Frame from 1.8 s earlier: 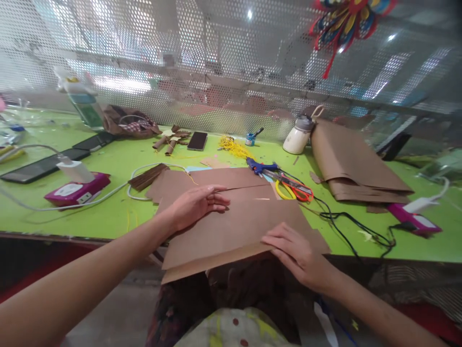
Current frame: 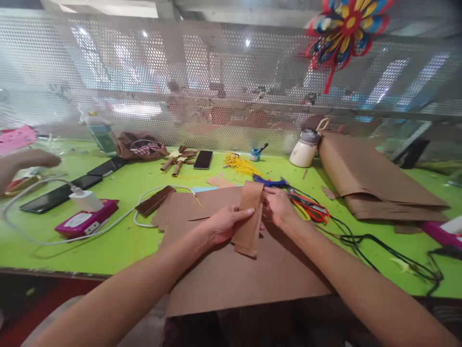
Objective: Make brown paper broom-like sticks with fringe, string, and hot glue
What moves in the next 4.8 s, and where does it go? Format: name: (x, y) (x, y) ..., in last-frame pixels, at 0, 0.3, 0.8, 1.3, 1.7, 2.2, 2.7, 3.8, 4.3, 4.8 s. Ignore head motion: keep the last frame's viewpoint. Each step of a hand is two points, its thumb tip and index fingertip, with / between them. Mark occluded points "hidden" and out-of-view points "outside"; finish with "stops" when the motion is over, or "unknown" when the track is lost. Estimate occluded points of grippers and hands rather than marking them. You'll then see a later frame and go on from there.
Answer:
orange-red utility knife: (310, 204) (310, 204) (310, 204) (310, 204) (310, 204) (310, 204) (310, 204) (309, 203) (292, 202) (294, 199)
left hand: (256, 211)/(260, 214) (256, 215)/(258, 211) (261, 223)/(260, 214) (259, 215)/(262, 217) (257, 214)/(264, 221) (255, 212)/(261, 224) (254, 210)/(259, 222) (253, 213)/(261, 225) (256, 216)/(262, 229) (255, 216)/(261, 230)
right hand: (255, 190)/(252, 189) (258, 191)/(253, 184) (255, 190)/(255, 183) (257, 189)/(257, 182) (257, 189)/(257, 183) (259, 185)/(257, 184) (295, 180)/(297, 186) (307, 208)/(306, 191) (288, 205)/(291, 198) (289, 202)/(293, 197)

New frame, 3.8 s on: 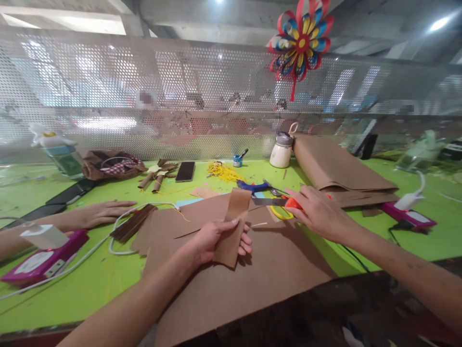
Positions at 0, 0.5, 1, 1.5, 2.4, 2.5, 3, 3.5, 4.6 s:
orange-red utility knife: (290, 203) (275, 205) (276, 202) (278, 200) (277, 199) (282, 198) (298, 204) (302, 207) (304, 209)
left hand: (240, 222)/(248, 232) (243, 224)/(250, 236) (242, 224)/(249, 237) (242, 224)/(247, 238) (240, 225)/(246, 239) (241, 227)/(246, 240) (242, 229)/(248, 243) (244, 230)/(251, 244) (244, 228)/(247, 240)
right hand: (289, 209)/(286, 192) (271, 208)/(274, 201) (272, 205)/(276, 200) (273, 204)/(277, 199) (273, 201)/(278, 198) (278, 197)/(282, 194) (294, 207)/(295, 204) (301, 212)/(305, 208) (300, 213)/(301, 213)

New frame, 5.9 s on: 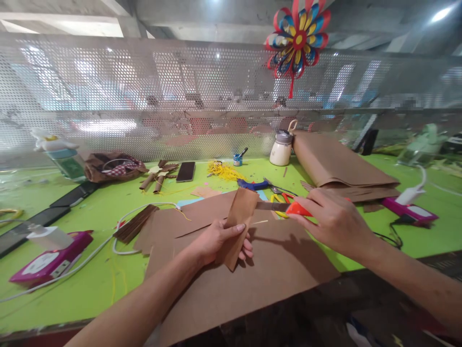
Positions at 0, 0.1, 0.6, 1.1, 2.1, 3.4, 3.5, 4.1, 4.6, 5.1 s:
brown paper strip: (238, 227) (238, 227) (236, 225) (238, 228) (239, 227) (236, 225) (236, 224) (233, 244) (299, 190) (333, 214)
large brown paper sheet: (244, 276) (244, 276) (244, 276) (244, 276) (244, 276) (244, 276) (244, 276) (244, 276) (244, 276) (246, 256)
orange-red utility knife: (295, 209) (296, 209) (296, 217) (304, 194) (278, 190) (293, 197) stops
left hand: (245, 226)/(247, 237) (245, 226)/(246, 237) (244, 224)/(247, 230) (245, 226)/(248, 234) (245, 228)/(248, 237) (242, 224)/(251, 230) (242, 222)/(250, 230) (244, 231)/(250, 251) (257, 254)/(254, 245) (256, 294)/(255, 274)
right hand: (294, 213)/(299, 209) (295, 213)/(300, 210) (293, 221)/(297, 219) (304, 200)/(302, 193) (272, 195)/(275, 192) (286, 189)/(289, 186) (284, 190)/(283, 190) (251, 226)/(239, 223) (307, 198)/(301, 199) (339, 226)/(335, 225)

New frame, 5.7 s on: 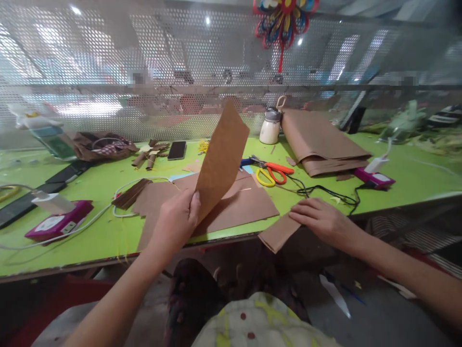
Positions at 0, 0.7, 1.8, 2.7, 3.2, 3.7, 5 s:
brown paper strip: (283, 229) (256, 220) hidden (245, 223) stops
large brown paper sheet: (220, 162) (227, 161) (277, 224) (235, 191) (224, 192) (224, 198) (222, 198)
left hand: (196, 195)/(196, 206) (204, 183)/(207, 181) (219, 208)/(232, 199) (205, 211)/(212, 213) (213, 212)/(207, 218) (208, 215)/(201, 227) (207, 212)/(203, 219)
right hand: (307, 219)/(289, 218) (277, 213)/(269, 212) (253, 187)/(246, 187) (245, 205)/(250, 212) (241, 201)/(247, 204) (240, 200)/(241, 199) (239, 195)/(245, 201)

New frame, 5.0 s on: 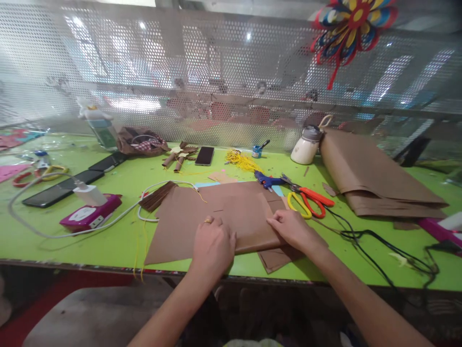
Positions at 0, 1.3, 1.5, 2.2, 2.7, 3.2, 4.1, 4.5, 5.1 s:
large brown paper sheet: (252, 222) (260, 223) (262, 223) (268, 223) (263, 226) (252, 232) (255, 221) stops
left hand: (232, 233)/(226, 240) (247, 234)/(252, 232) (249, 230)/(251, 231) (256, 236)/(249, 231) (241, 235)/(249, 234) (238, 236)/(249, 236) (229, 265)/(239, 241) (226, 256)/(233, 245) (229, 274)/(238, 263)
right hand: (269, 219)/(275, 228) (245, 290)/(244, 247) (238, 290)/(237, 247) (268, 284)/(270, 250) (286, 262)/(289, 242) (257, 232)/(249, 219) (253, 226)/(249, 209) stops

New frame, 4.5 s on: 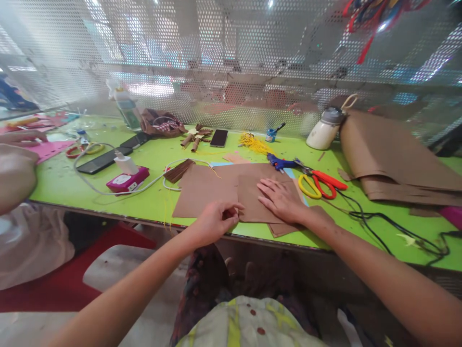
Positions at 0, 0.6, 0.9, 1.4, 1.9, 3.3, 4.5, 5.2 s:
orange-red utility knife: (328, 179) (328, 179) (328, 179) (328, 179) (328, 179) (319, 198) (307, 202) (329, 218)
left hand: (236, 218)/(243, 212) (239, 231)/(246, 225) (238, 231)/(245, 227) (255, 194)/(250, 199) (260, 189)/(258, 187) (257, 187)/(256, 186) (259, 189)/(273, 179) (259, 188)/(271, 180)
right hand: (261, 198)/(258, 186) (261, 198)/(258, 185) (261, 198)/(257, 185) (256, 196)/(256, 189) (293, 172)/(292, 173) (312, 190)/(304, 191) (313, 207)/(300, 201) (315, 208)/(304, 211)

